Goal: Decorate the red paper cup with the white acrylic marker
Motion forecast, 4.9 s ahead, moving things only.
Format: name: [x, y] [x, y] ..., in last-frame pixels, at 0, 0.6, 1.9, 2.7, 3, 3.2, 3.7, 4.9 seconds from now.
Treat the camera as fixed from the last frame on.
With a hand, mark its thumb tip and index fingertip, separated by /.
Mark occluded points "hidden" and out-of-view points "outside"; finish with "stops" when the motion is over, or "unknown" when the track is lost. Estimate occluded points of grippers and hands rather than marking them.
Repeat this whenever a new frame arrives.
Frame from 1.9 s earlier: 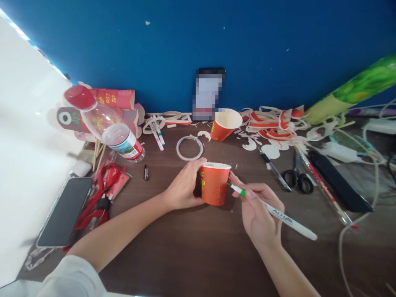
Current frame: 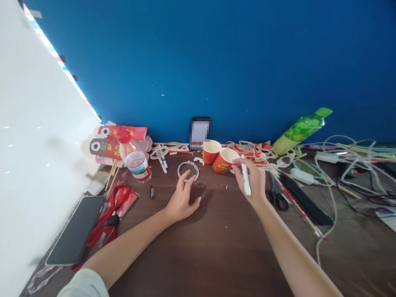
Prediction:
red paper cup: [225, 161] [225, 155] [196, 137] [190, 153] [192, 152] [188, 149] stops
red paper cup: [211, 152] [211, 152] [177, 139] [171, 147] [169, 150] [168, 151] [171, 153] [171, 153]
white acrylic marker: [246, 177] [233, 183] [238, 187] [237, 187] [237, 187] [238, 187] [239, 178] [210, 140]
left hand: [198, 197]/[196, 175] [196, 195]/[198, 182] [185, 145]/[191, 142] [186, 154]/[184, 149] [193, 158]/[192, 150] [192, 156]/[191, 144] [213, 172]/[212, 173] [215, 178]/[212, 181]
right hand: [233, 164]/[233, 162] [225, 173]/[225, 166] [232, 175]/[230, 168] [231, 175]/[231, 169] [231, 175]/[230, 171] [233, 176]/[231, 170] [239, 166]/[236, 161] [200, 140]/[213, 135]

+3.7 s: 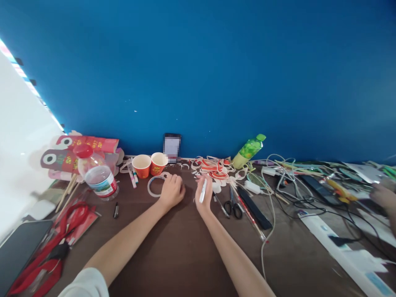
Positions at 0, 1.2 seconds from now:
white acrylic marker: [203, 190] [180, 154]
left hand: [181, 184]/[181, 185] [183, 190]/[181, 193]
right hand: [203, 178]/[201, 174] [171, 153]/[184, 149]

